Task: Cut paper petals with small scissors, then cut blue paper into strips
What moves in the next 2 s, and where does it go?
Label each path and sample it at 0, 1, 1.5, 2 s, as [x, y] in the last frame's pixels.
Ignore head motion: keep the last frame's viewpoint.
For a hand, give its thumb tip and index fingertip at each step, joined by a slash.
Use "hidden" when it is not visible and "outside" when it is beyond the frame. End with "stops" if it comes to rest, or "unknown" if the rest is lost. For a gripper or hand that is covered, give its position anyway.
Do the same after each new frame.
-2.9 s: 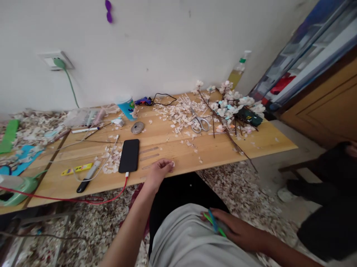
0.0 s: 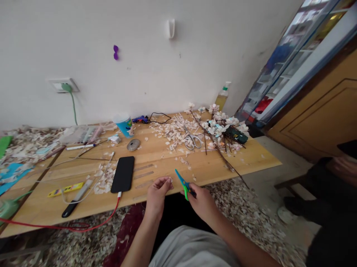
small blue and green scissors: [185, 185] [184, 192] [185, 193] [184, 189]
left hand: [171, 180]/[170, 179] [176, 189]/[169, 184] stops
right hand: [184, 193]/[186, 195] [186, 200]/[190, 200] stops

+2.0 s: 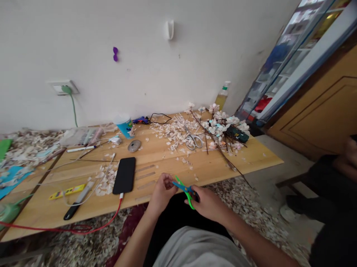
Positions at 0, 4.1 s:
small blue and green scissors: [186, 190] [178, 124]
left hand: [179, 187]/[172, 182] [164, 184]/[163, 178]
right hand: [189, 202]/[192, 200] [175, 129]/[175, 131]

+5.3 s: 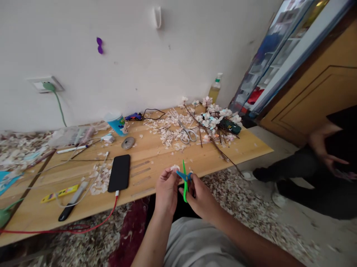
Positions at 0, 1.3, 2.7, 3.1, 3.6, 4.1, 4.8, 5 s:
left hand: [179, 169]/[175, 170] [179, 168]/[179, 169] [179, 174]/[178, 174] [178, 175]/[177, 175] [178, 175]/[178, 176] [178, 175]/[178, 175] [176, 178]/[178, 180] [173, 179]/[175, 181]
right hand: [182, 191]/[186, 186] [186, 182]/[188, 182] [192, 183]/[192, 183] [193, 184]/[193, 183] [193, 185]/[194, 185] [195, 186]/[194, 185] [194, 188]/[195, 187] [193, 188]/[195, 188]

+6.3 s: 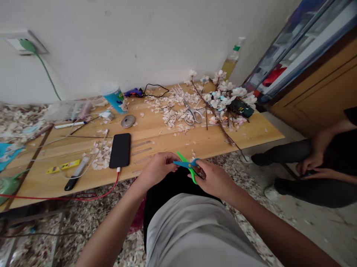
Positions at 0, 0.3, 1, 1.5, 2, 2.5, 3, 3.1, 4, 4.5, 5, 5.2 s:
small blue and green scissors: [189, 165] [189, 166] [200, 156] [190, 166] [198, 159] [185, 176] [225, 190] [227, 186] [205, 138] [197, 120] [213, 145] [220, 151]
left hand: [174, 167]/[181, 166] [174, 166]/[181, 167] [181, 162]/[180, 165] [181, 164]/[184, 163] [184, 164]/[182, 166] [115, 145]/[105, 135] [204, 167]/[211, 157] [200, 157]/[206, 148] [167, 133]/[169, 129] [172, 132]/[171, 129] [173, 133]/[173, 133] [173, 134]/[174, 134]
right hand: [194, 174]/[198, 173] [196, 175]/[198, 174] [203, 164]/[203, 167] [195, 176]/[197, 176] [203, 166]/[203, 168] [195, 174]/[187, 170] [216, 180]/[214, 173] [215, 176]/[214, 168] unknown

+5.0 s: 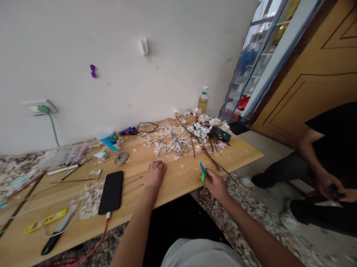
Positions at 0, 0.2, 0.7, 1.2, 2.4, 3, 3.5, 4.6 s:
small blue and green scissors: [203, 173] [210, 179] [181, 176] [186, 169] [184, 176] [173, 146] [181, 135] [160, 149]
pale pink paper petals: hidden hidden hidden hidden [161, 126] [158, 147] [163, 150] [153, 148]
left hand: [166, 166]/[167, 165] [165, 166]/[167, 166] [169, 167]/[168, 166] [166, 166]/[167, 166] [162, 129]/[162, 126] [158, 146]/[157, 145] [166, 150]/[166, 151] [161, 147]/[157, 150]
right hand: [205, 176]/[203, 172] [209, 182]/[206, 174] [185, 179]/[181, 171] [192, 174]/[187, 166] [194, 177]/[183, 169] [173, 149]/[172, 142] [173, 138]/[175, 138] [164, 153]/[162, 149]

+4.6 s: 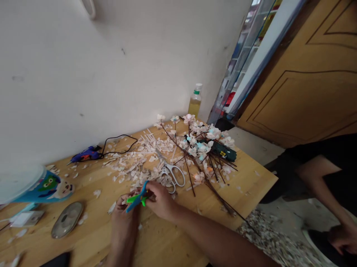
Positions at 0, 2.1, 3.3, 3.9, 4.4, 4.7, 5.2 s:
small blue and green scissors: [139, 197] [169, 187] [145, 202] [142, 207] [144, 202] [139, 208] [140, 202]
pale pink paper petals: [126, 200] [141, 208] [125, 204] [126, 203] [125, 201] [123, 205] [123, 204]
left hand: [140, 196]/[135, 200] [142, 219]/[138, 190] [115, 204]/[114, 201] [128, 201]/[124, 195] [128, 205]/[123, 192] [122, 204]/[120, 199] [126, 203]/[127, 200]
right hand: [147, 201]/[142, 197] [157, 198]/[161, 190] [140, 220]/[145, 207] [144, 218]/[143, 209] [143, 213]/[143, 208] [143, 219]/[142, 212] [142, 215]/[142, 209]

